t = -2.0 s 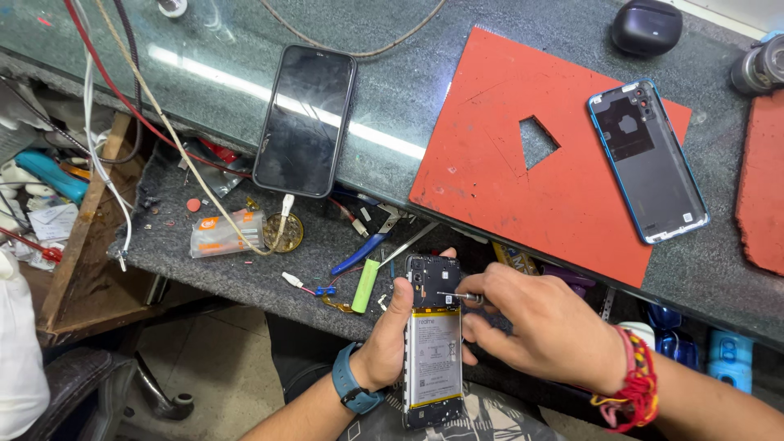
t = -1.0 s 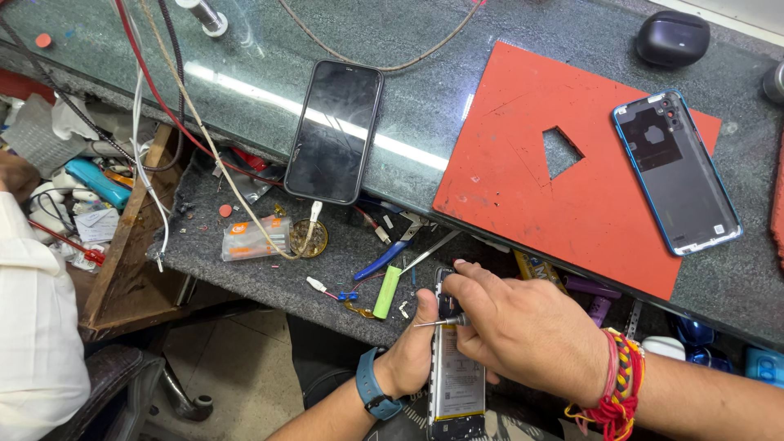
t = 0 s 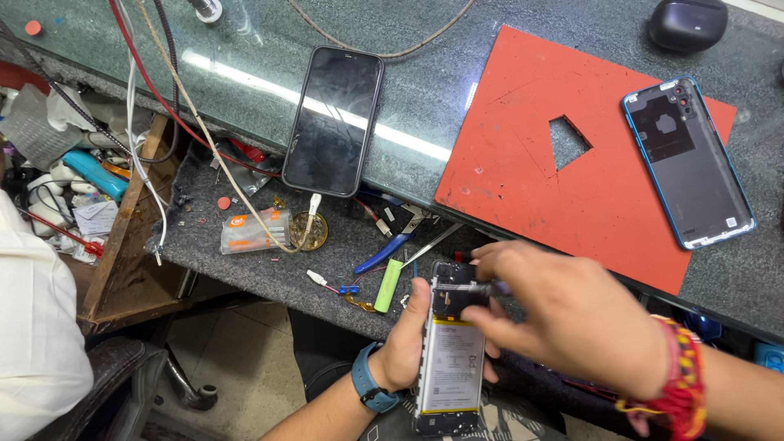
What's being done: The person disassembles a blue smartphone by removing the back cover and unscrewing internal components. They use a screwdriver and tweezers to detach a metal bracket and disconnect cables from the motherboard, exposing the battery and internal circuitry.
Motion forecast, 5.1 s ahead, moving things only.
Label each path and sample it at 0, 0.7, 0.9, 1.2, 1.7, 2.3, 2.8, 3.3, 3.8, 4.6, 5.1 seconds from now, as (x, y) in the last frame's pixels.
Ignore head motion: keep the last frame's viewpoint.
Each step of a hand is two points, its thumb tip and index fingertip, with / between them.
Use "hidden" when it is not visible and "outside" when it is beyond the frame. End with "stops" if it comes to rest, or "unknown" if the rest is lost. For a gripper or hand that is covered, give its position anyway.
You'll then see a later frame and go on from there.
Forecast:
opened smartphone with exposed battery: (452, 349) (450, 350) (452, 349) (453, 351) (457, 354) (456, 351) (454, 348) (457, 351) (569, 284) (583, 260) (585, 262)
precision screwdriver with red cap: (492, 288) (521, 287) (524, 284) (514, 281) (498, 283) (494, 281) (491, 279) (529, 246) (579, 203) hidden hidden
left hand: (410, 277)/(491, 292) (412, 277)/(483, 260) (414, 278)/(483, 260) (419, 282)/(482, 258) (431, 287)/(472, 255) (430, 286)/(469, 257) (428, 284)/(469, 258) (430, 287)/(472, 259) (550, 230)/(559, 231) (560, 264)/(563, 288) (564, 267)/(562, 288)
right hand: (478, 318)/(485, 272) (536, 316)/(538, 293) (541, 311)/(545, 288) (529, 309)/(532, 286) (515, 313)/(528, 288) (531, 324)/(506, 290) (513, 308)/(536, 292) (534, 330)/(504, 289) (604, 233)/(625, 218) (561, 206)/(591, 205) (565, 209)/(600, 208)

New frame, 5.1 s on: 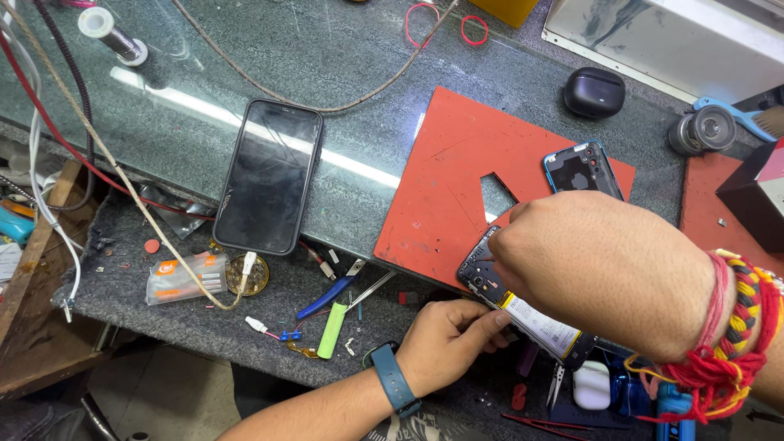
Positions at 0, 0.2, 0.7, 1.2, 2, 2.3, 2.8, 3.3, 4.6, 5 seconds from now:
opened smartphone with exposed battery: (524, 311) (524, 313) (521, 309) (521, 305) (531, 293) (531, 293) (532, 295) (532, 292) (534, 291) (532, 279)
precision screwdriver with red cap: hidden hidden hidden hidden (586, 269) (601, 280) (596, 269) (545, 240) (571, 304) (579, 302)
left hand: (506, 317)/(505, 335) (507, 317)/(505, 335) (505, 318)/(503, 336) (503, 316)/(501, 334) (498, 320)/(499, 324) (500, 325)/(500, 326) (500, 326)/(500, 326) (496, 321)/(500, 321) (479, 313)/(469, 259) (467, 309)/(460, 268)
right hand: (506, 270)/(537, 269) (528, 278)/(540, 272) (530, 286)/(525, 258) (528, 285)/(523, 252) (559, 285)/(575, 258) (580, 293)/(599, 265) (568, 285)/(585, 259) (561, 274)/(548, 231) (539, 342)/(580, 299) (552, 334)/(584, 301)

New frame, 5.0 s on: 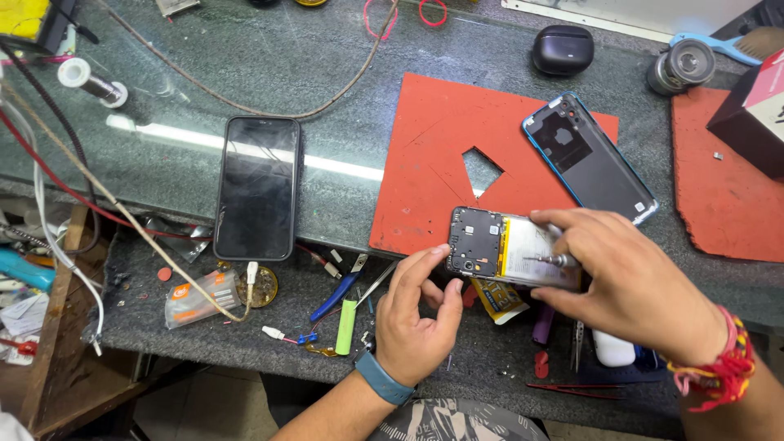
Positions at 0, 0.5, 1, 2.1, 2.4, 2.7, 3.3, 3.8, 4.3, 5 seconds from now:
opened smartphone with exposed battery: (519, 247) (509, 240) stops
precision screwdriver with red cap: (562, 261) (587, 239) (577, 280) (568, 206) (560, 202) (561, 203) (507, 246) (506, 236) (512, 236) (503, 235)
left hand: (457, 286)/(440, 248) (459, 280)/(437, 240) (459, 277)/(443, 243) (458, 276)/(443, 242) (458, 277)/(442, 243) (458, 278)/(442, 244) (432, 263)/(425, 246) (424, 254)/(417, 237) (423, 255)/(415, 236) (424, 257)/(420, 242)
right hand: (542, 297)/(566, 259) (556, 247)/(566, 243) (573, 295)/(567, 257) (538, 217)/(561, 191) (533, 209)/(548, 190) (533, 210)/(547, 193) (478, 261)/(485, 243) (476, 249)/(484, 230) (476, 249)/(485, 233) (469, 247)/(475, 233)

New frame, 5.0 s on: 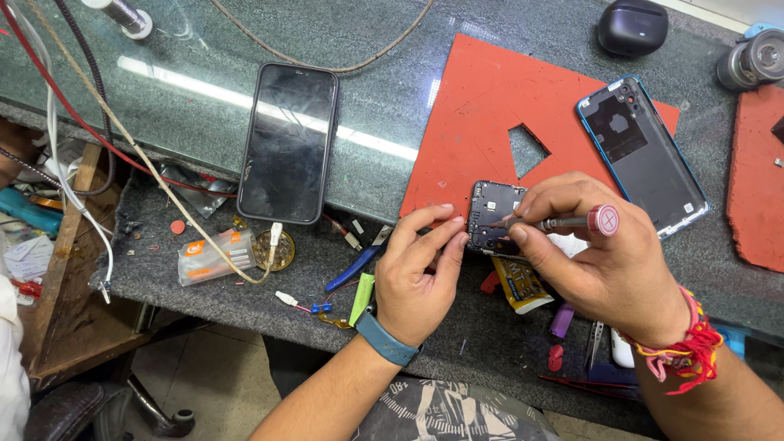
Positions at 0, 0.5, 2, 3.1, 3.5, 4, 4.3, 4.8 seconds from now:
precision screwdriver with red cap: (554, 222) (552, 222) (526, 207) (511, 349) (498, 342) stops
long metal tweezers with holes: (595, 342) (595, 342) (595, 342) (595, 342) (595, 342) (600, 318) (604, 333) (653, 204)
left hand: (463, 237)/(460, 220) (463, 238)/(461, 222) (464, 240)/(463, 223) (443, 239)/(448, 222) (410, 244)/(413, 229) (419, 250)/(421, 233) (444, 257)/(444, 235) (513, 265)/(510, 184)
right hand: (520, 231)/(530, 217) (513, 241)/(520, 222) (526, 233)/(519, 187) (507, 370)/(489, 305) (588, 335)/(596, 315) (582, 334)/(604, 307) (611, 388)/(605, 337) (583, 274)/(610, 262)

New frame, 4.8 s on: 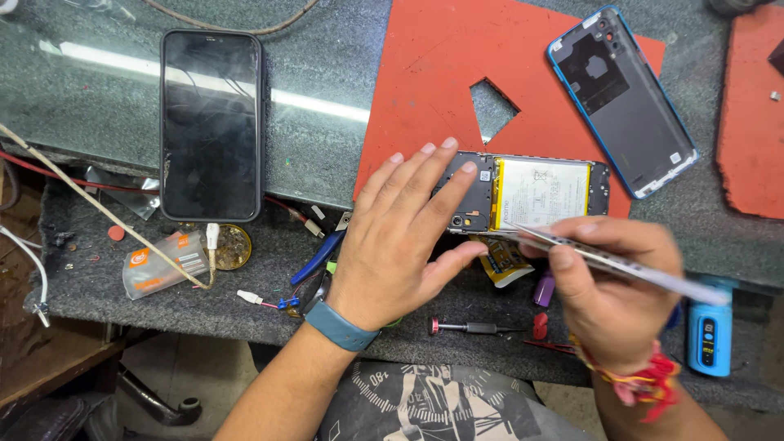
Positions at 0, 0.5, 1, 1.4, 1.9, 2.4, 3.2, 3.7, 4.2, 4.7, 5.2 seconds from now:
long metal tweezers with holes: (616, 263) (569, 264) (533, 310) (497, 315) (569, 276) (560, 282) (564, 279) (629, 213) (620, 155) (624, 168) (606, 171)
left hand: (481, 252)/(470, 162) (479, 245)/(462, 165) (477, 246)/(459, 164) (471, 246)/(458, 158) (472, 245)/(454, 156) (475, 246)/(453, 156) (472, 245)/(450, 156) (479, 249)/(452, 156) (481, 246)/(455, 158) (481, 243)/(459, 157) (489, 243)/(456, 149)
right hand: (560, 256)/(589, 241) (522, 258)/(536, 244) (496, 279)/(505, 270) (479, 278)/(469, 275) (513, 252)/(531, 236) (505, 257)/(520, 244) (509, 261)/(514, 239) (554, 202)/(562, 184) (643, 100)/(595, 174) (622, 131)/(569, 174) (599, 130)/(563, 163)

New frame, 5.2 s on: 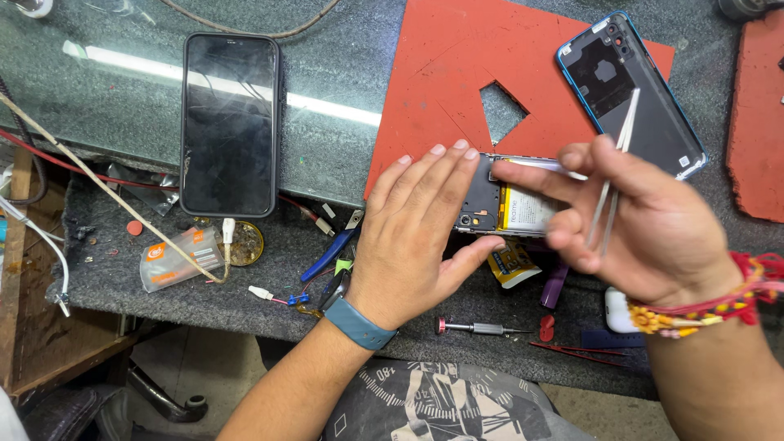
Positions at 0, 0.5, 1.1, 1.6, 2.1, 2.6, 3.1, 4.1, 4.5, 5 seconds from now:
long metal tweezers with holes: (614, 172) (617, 188) (625, 176) (620, 170) (611, 191) (668, 174) (608, 188) (610, 166) (605, 166) (636, 197)
left hand: (499, 244)/(468, 150) (513, 241)/(479, 137) (522, 251)/(501, 133) (522, 246)/(500, 149) (517, 242)/(501, 155) (525, 255)/(496, 156) (524, 254)/(494, 147) (522, 250)/(510, 148) (513, 256)/(509, 157) (498, 256)/(501, 159)
right hand: (611, 133)/(575, 165) (597, 178)/(535, 162) (600, 165)/(555, 148) (582, 171)/(552, 162) (574, 187)/(532, 179) (690, 136)/(625, 180) (544, 177)/(567, 162) (556, 170)/(573, 159) (551, 175)/(572, 160) (551, 207)/(576, 182)

